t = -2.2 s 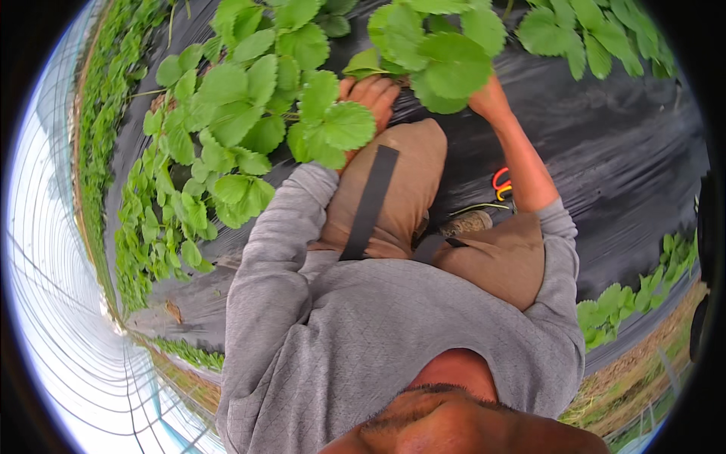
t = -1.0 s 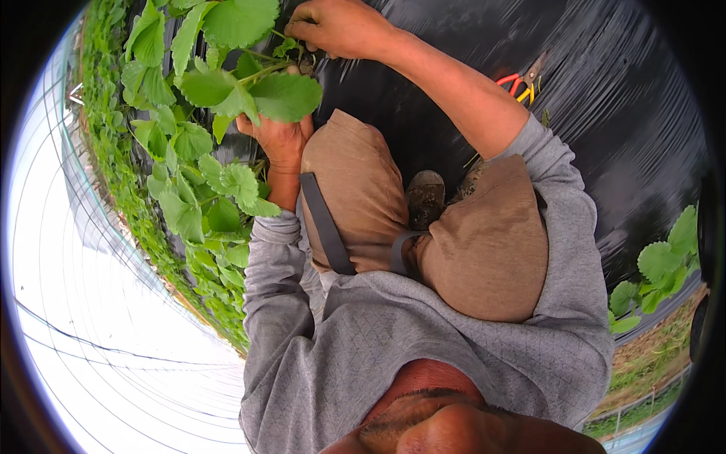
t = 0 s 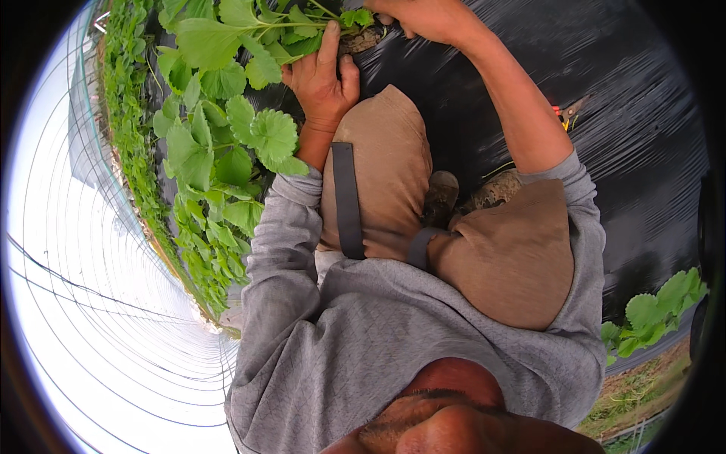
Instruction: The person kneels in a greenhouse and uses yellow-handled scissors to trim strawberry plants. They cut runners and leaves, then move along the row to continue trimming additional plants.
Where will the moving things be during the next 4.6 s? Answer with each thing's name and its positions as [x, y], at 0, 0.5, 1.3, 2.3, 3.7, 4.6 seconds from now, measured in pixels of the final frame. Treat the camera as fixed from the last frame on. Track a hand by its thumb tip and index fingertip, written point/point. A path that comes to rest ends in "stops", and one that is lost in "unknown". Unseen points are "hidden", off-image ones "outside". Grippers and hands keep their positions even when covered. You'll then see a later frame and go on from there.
left hand: [349, 58]/[333, 23] [348, 58]/[333, 25] [347, 59]/[330, 26] [341, 61]/[345, 50] [352, 61]/[345, 56] [366, 69]/[354, 59]
right hand: [368, 1]/[381, 14] [385, 32]/[377, 14] [371, 46]/[375, 33] [362, 13]/outside [376, 19]/[386, 11] [386, 53]/[381, 41]

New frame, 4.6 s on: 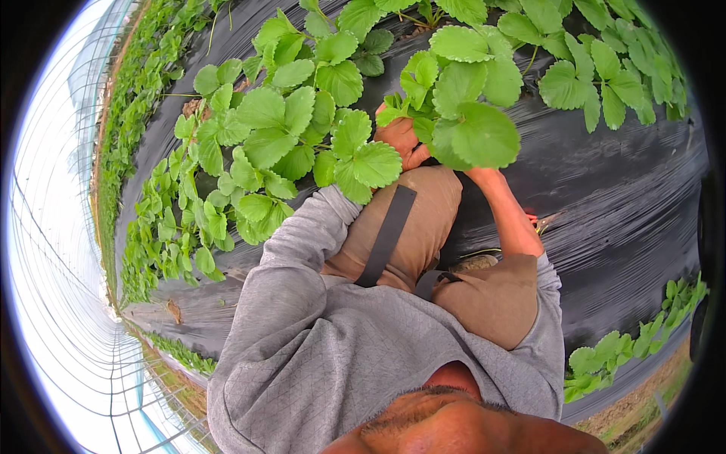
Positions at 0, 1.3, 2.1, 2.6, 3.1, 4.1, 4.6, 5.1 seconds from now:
scissors with yellow and orange handles: [538, 222] [538, 222] [533, 226] [565, 96] [501, 43] [479, 39] [485, 42] [584, 170]
left hand: [436, 143]/[429, 131] [436, 136]/[428, 135] [437, 138]/[432, 133] [432, 135]/[430, 128] [433, 138]/[432, 130] [431, 139]/[431, 131] [431, 136]/[429, 132] [426, 131]/[422, 132]

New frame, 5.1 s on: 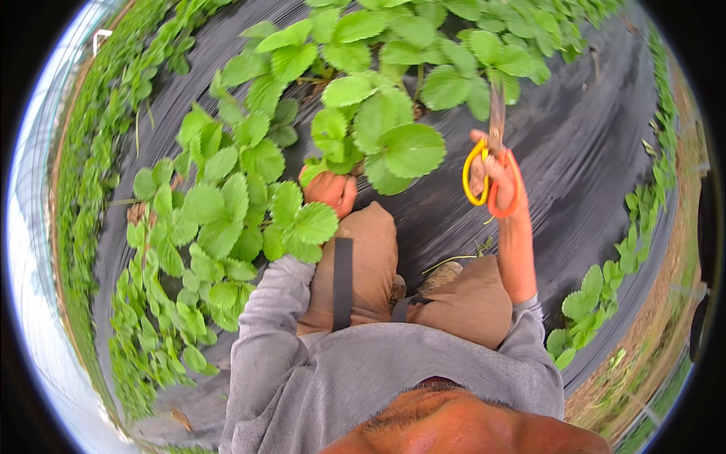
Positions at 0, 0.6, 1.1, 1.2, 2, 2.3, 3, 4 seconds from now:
scissors with yellow and orange handles: [495, 153] [518, 197] stops
left hand: [349, 178]/[346, 181] [345, 183]/[343, 182] [464, 167]/[459, 162] [444, 124]/[435, 116] [456, 70]/[466, 51] [444, 63]/[447, 63] [440, 83]/[439, 69] [450, 83]/[438, 71]
right hand: [484, 155]/[471, 135] [506, 194]/[522, 190] [498, 194]/[515, 190] [498, 194]/[515, 190] [497, 196]/[515, 190] [497, 196]/[515, 190] [501, 192]/[515, 189] [496, 194]/[512, 188]

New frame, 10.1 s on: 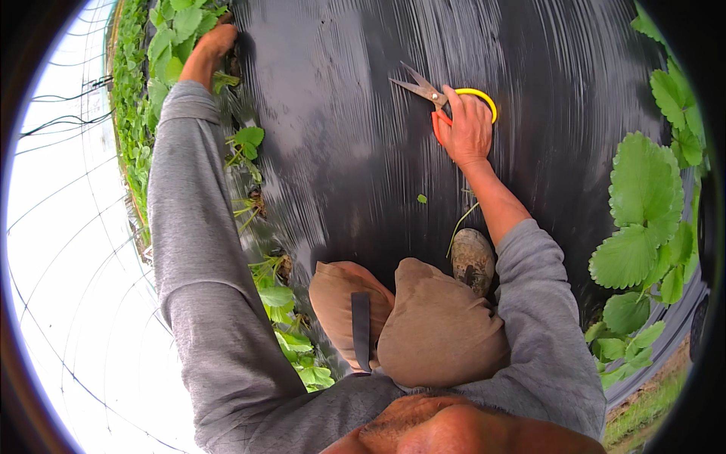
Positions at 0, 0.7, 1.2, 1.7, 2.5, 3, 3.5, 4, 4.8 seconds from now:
scissors with yellow and orange handles: [442, 101] [441, 101] [442, 101] [440, 101] [443, 100] [442, 101] [441, 101] [441, 101] outside
left hand: [232, 32]/[232, 17] [231, 31]/[229, 15] [224, 28]/[216, 12] [237, 24]/[231, 9] [248, 20]/[248, 11] [243, 18]/[236, 10] [297, 16]/outside [291, 24]/[273, 4] [296, 19]/[279, 0]

